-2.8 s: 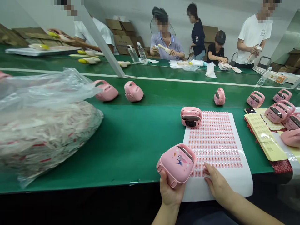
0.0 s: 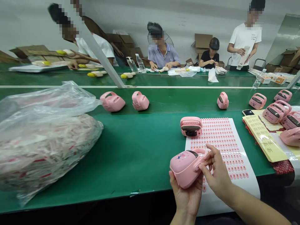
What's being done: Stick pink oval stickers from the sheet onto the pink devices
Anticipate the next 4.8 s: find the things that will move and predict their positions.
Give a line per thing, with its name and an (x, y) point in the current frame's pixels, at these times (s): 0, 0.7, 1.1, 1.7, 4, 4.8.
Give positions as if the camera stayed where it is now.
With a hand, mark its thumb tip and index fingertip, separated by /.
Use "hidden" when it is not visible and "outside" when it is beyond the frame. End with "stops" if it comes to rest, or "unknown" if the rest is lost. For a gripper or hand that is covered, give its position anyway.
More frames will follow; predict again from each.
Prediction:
pink device with handle: (187, 167) (181, 166) (190, 170) (201, 177) (194, 164) (199, 161)
left hand: (176, 171)/(188, 160) (167, 172)/(180, 158) (194, 188)/(181, 159) (198, 199)/(197, 166) (188, 155)/(188, 148) (194, 155)/(186, 145)
right hand: (202, 164)/(205, 147) (208, 192)/(203, 180) (213, 161)/(217, 142) (208, 168)/(203, 143) (267, 142)/(265, 145) (202, 160)/(204, 161)

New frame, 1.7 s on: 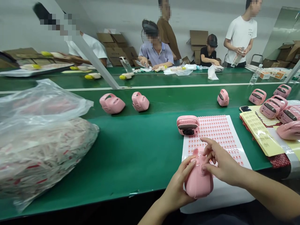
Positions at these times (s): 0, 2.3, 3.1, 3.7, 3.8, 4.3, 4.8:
pink device with handle: (198, 175) (190, 163) (196, 159) (195, 158) (193, 159) (201, 157) (207, 101)
left hand: (196, 196)/(193, 164) (184, 154)/(185, 147) (191, 154)/(183, 144) (182, 152)/(183, 144) (175, 152)/(186, 145) (185, 174)/(185, 140) (147, 106)/(147, 107)
right hand: (205, 166)/(199, 141) (263, 137)/(261, 141) (199, 158)/(200, 159) (210, 151)/(208, 143) (208, 147)/(209, 136) (209, 136)/(210, 126) (208, 98)/(212, 93)

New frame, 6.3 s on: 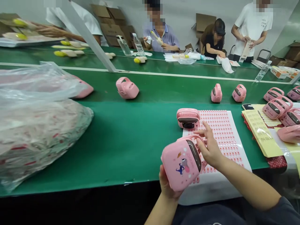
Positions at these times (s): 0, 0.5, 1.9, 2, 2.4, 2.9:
pink device with handle: (183, 162) (171, 154) (178, 162) (177, 163) (165, 159) (184, 165)
left hand: (157, 165)/(170, 153) (150, 161)/(163, 145) (160, 168)/(179, 156) (160, 169)/(179, 157) (147, 170)/(157, 148) (181, 189)/(174, 155)
right hand: (198, 140)/(202, 121) (201, 182)/(191, 171) (191, 158)/(196, 141) (188, 158)/(201, 136) (197, 183)/(190, 173) (206, 155)/(209, 136)

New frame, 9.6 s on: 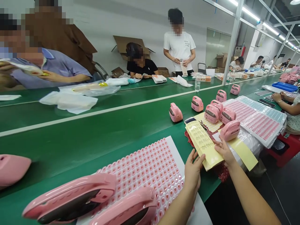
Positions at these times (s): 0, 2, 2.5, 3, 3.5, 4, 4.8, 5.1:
pink device with handle: (126, 209) hidden outside outside outside outside outside outside
right hand: (215, 146)/(217, 136) (211, 147)/(212, 149) (164, 191)/(168, 172) outside/(115, 210) outside/(108, 217) outside outside outside/(81, 222)

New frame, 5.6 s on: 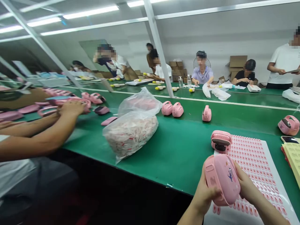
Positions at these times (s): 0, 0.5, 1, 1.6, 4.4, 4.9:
pink device with handle: (222, 179) (225, 164) (247, 119) (249, 114) (254, 115) (261, 117)
pink device with handle: (207, 114) (207, 114) (207, 114) (212, 105) hidden (224, 165)
left hand: (218, 193)/(212, 155) (211, 224)/(209, 170) (202, 135)/(200, 133) (212, 104)/(212, 108) unknown
right hand: (227, 169)/(225, 159) (237, 153)/(232, 148) (248, 117)/(256, 110) (247, 122)/(258, 116) (255, 118)/(267, 115) (251, 155)/(252, 159)

